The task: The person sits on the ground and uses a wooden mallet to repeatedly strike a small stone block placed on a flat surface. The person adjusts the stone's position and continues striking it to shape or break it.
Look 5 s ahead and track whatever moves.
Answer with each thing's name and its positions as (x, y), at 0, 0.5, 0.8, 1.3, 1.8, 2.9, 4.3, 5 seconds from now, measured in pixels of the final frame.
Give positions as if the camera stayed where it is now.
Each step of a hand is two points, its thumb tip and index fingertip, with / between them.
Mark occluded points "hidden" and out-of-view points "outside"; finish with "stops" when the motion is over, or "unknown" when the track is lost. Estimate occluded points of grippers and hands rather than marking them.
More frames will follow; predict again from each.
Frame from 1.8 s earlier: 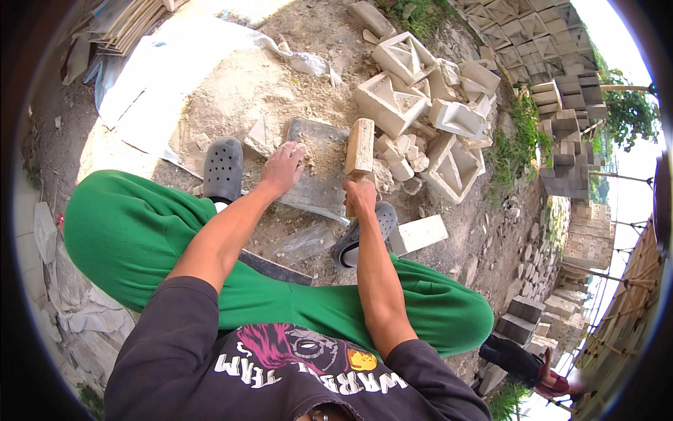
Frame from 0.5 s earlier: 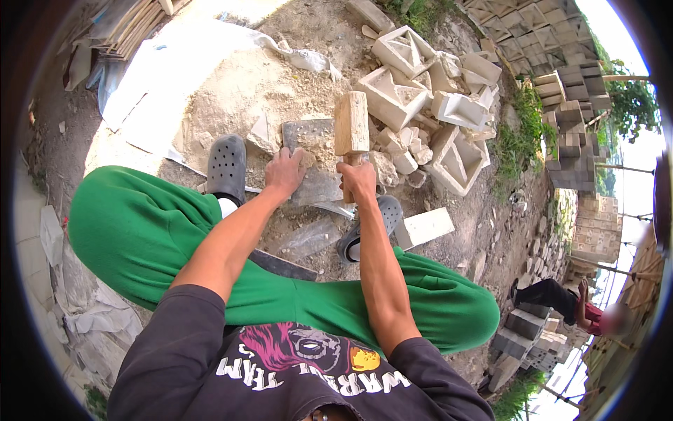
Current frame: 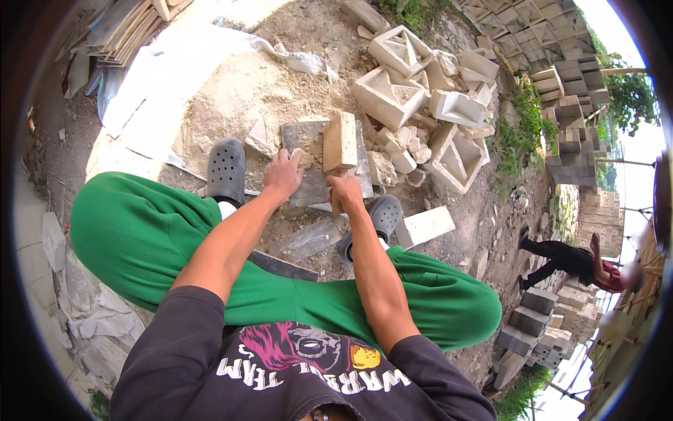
wooden mallet: (340, 148) (380, 140) (405, 126) (412, 121) (358, 145) (331, 128) (431, 118) (339, 144)
flat grey square slab: (316, 168) (320, 160) (332, 145) (330, 156) (319, 165) stops
small pale stone piece: (302, 158) (294, 154) (300, 128) (307, 145) (301, 156) (301, 157) (369, 113) (360, 111)
left hand: (302, 172)/(299, 156) (301, 156)/(273, 157) (312, 124)/(311, 138) (307, 147)/(287, 152) (298, 164)/(291, 143) (297, 163)/(295, 151) (328, 121)/(321, 112) (269, 138)/(258, 131)
right hand: (330, 183)/(334, 189) (359, 169)/(361, 174) (382, 153)/(383, 158) (387, 151)/(387, 156) (341, 176)/(344, 180) (318, 167)/(328, 164) (393, 141)/(394, 144) (329, 178)/(331, 183)

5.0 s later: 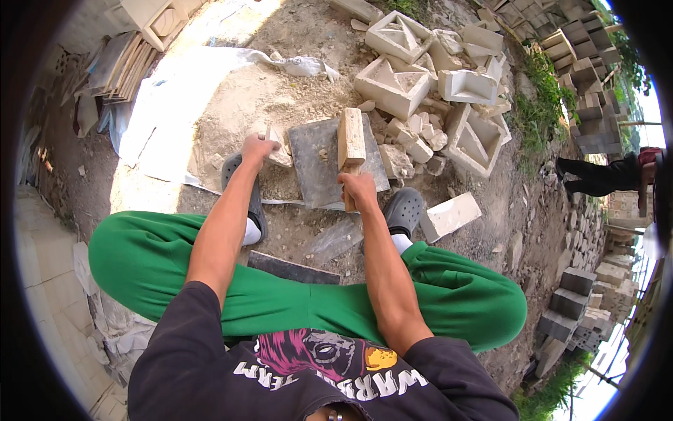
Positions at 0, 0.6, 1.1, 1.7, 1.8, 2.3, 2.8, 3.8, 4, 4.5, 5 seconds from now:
wooden mallet: (351, 143) (359, 147) (347, 127) (350, 141) (343, 154) (341, 153) (339, 152) (341, 124) (337, 148) (344, 127) (341, 129)
triangular pale stone fragment: (277, 149) (317, 155) (304, 155) (308, 157) (309, 156) (304, 156) (292, 154) (307, 153) (312, 151) stops
left hand: (283, 146)/(272, 141) (313, 155)/(301, 138) (309, 167)/(290, 149) (312, 167)/(291, 152) (312, 167)/(292, 152) (309, 163)/(291, 152) (302, 161)/(277, 149) (310, 165)/(293, 144) (312, 162)/(293, 141) (317, 168)/(300, 149) (319, 169)/(298, 148)
right hand: (345, 179)/(349, 184) (347, 182)/(351, 187) (339, 169)/(345, 171) (338, 182)/(344, 186) (340, 187)/(346, 192) (339, 190)/(344, 197) (336, 188)/(340, 194) (331, 163)/(338, 169) (335, 181)/(341, 185) (334, 168)/(342, 169) (333, 170)/(341, 169)

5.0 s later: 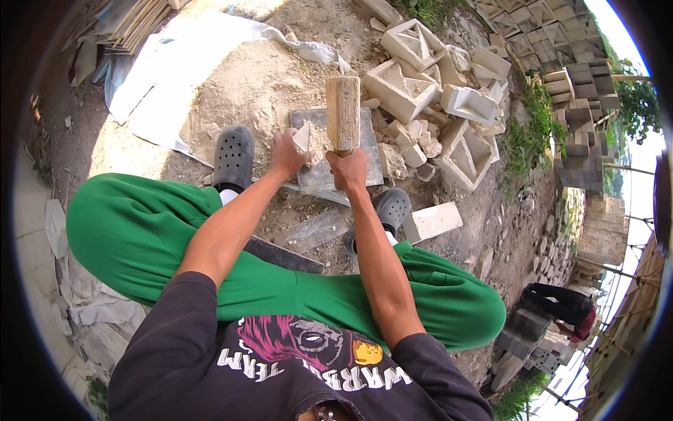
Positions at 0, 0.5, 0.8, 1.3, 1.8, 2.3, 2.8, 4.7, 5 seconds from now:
wooden mallet: (343, 119) (351, 124) (342, 131) (339, 129) (341, 129) (345, 130) (344, 124) (416, 183) (388, 197)
triangular pale stone fragment: (308, 141) (309, 143) (312, 143) (311, 142) (313, 140) (319, 137) (323, 137) (331, 144) (399, 134)
left hand: (313, 155)/(294, 131) (312, 168)/(293, 131) (311, 168)/(292, 131) (310, 167)/(291, 128) (309, 166)/(292, 128) (310, 161)/(300, 123) (308, 160)/(297, 122) (327, 136)/(322, 139) (374, 126)/(366, 125)
right hand: (329, 158)/(336, 158) (336, 161)/(340, 167) (336, 169)/(342, 174) (335, 167)/(339, 176) (333, 167)/(338, 174) (335, 164)/(339, 172) (331, 161)/(335, 168) (444, 229)/(447, 224) (420, 225)/(416, 210)

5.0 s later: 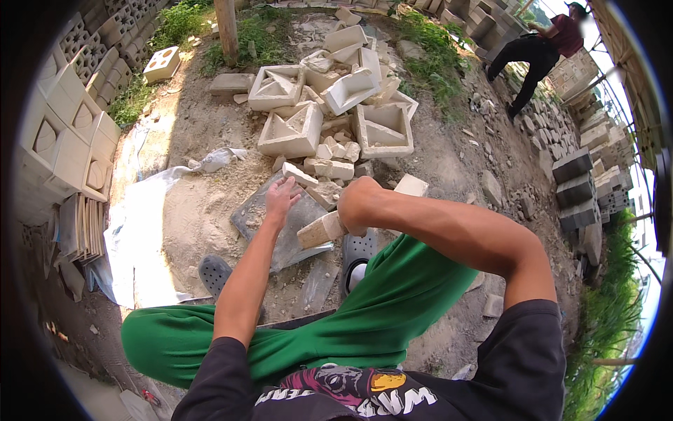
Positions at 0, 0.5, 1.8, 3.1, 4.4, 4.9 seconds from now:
wooden mallet: (324, 229) (289, 245) (323, 181) stops
flat grey square slab: (276, 221) (261, 217) (267, 220) (289, 194) stops
triangular pale stone fragment: (300, 175) (328, 168) stops
broken white concrete block: (350, 91) (350, 91) (350, 91) (350, 91) (333, 81) (331, 65)
left hand: (287, 181)/(284, 184) (253, 247)/(254, 256) (255, 245)/(231, 245) (337, 105)/(335, 120) (336, 72)/(338, 51) (326, 74)/(322, 61)
right hand: (365, 228)/(356, 218) (328, 244)/(326, 230) (364, 199)/(370, 188) (352, 182)/(348, 170) (346, 175)/(346, 171) (349, 182)/(348, 174)

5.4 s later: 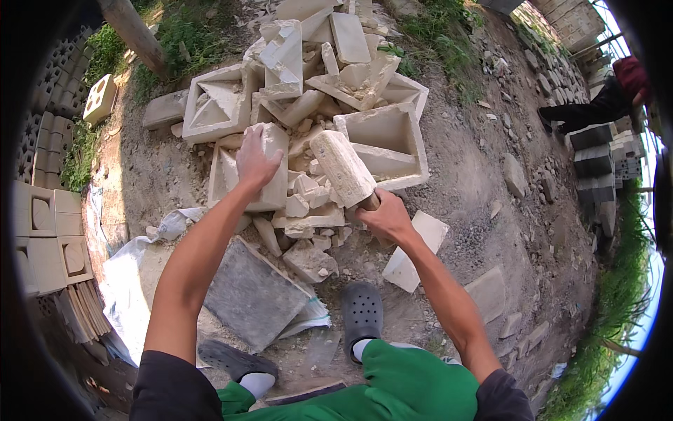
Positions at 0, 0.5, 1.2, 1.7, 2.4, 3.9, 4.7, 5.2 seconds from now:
wooden mallet: (345, 172) (433, 9) (412, 16) (425, 87) (460, 90) (181, 249) (252, 292) (275, 292)
rough beige stone chunk: hidden hidden hidden hidden hidden (254, 302) (240, 297) (245, 296)
left hand: (278, 150)/(259, 126) (280, 151)/(264, 126) (279, 151)/(263, 126) (279, 151)/(262, 125) (275, 152)/(260, 126) (237, 313)/(231, 282) (231, 305)/(229, 305) (253, 310)/(233, 286)
right hand: (357, 211)/(368, 198) (408, 29)/(414, 40) (398, 41)/(412, 51) (429, 114)/(440, 120) (434, 112)/(444, 116) (232, 290)/(239, 266) (271, 323)/(281, 316) (293, 324)/(303, 320)

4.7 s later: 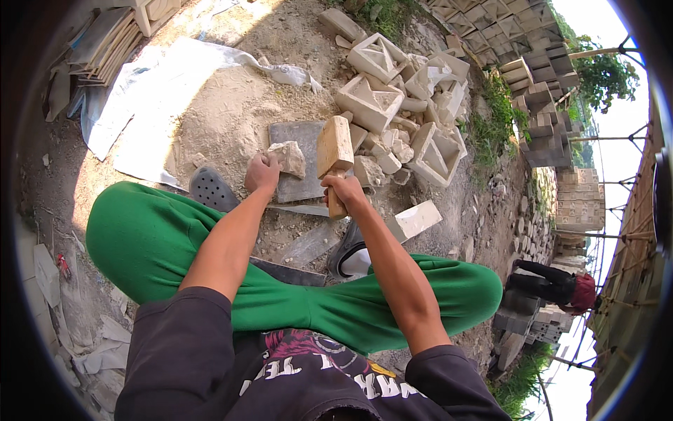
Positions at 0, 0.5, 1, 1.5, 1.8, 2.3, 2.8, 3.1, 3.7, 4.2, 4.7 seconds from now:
wooden mallet: (335, 152) (325, 173) (326, 175) (322, 155) (322, 154) (319, 147) (318, 142) (313, 150) (313, 143) (306, 135) (310, 132)
left hand: (276, 157)/(265, 159) (286, 176)/(292, 147) (298, 170)/(277, 142) (290, 173)/(275, 144) (291, 175)/(276, 145) (290, 175)/(274, 145) stops
right hand: (323, 182)/(327, 186) (313, 207)/(318, 211) (312, 202)/(314, 206) (313, 188)/(316, 194) (317, 185)/(322, 191) (315, 179)/(320, 186) (312, 175)/(316, 182) (309, 182)/(316, 190) (306, 175)/(311, 182) (303, 169)/(309, 175) (305, 168)/(310, 175)

